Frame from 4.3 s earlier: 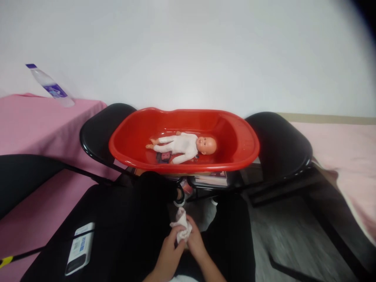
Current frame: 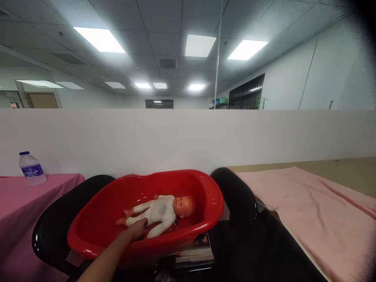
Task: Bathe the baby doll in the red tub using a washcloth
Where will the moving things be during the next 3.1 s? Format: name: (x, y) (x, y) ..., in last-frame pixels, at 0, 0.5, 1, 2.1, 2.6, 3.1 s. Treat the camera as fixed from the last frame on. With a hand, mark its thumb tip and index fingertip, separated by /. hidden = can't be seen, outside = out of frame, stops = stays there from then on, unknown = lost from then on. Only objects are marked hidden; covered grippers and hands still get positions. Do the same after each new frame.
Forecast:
baby doll with white body: (160, 211) (160, 211) (161, 201) (144, 195) (140, 196) (140, 196)
pale pink washcloth: hidden hidden hidden (150, 222) (157, 217) (162, 213)
right hand: (152, 207)/(140, 213) (151, 220)/(140, 221) unknown

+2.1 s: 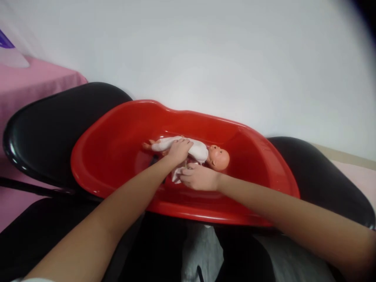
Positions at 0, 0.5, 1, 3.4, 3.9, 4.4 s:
baby doll with white body: (188, 150) (179, 148) stops
pale pink washcloth: (179, 174) (183, 166) (186, 161) hidden hidden hidden

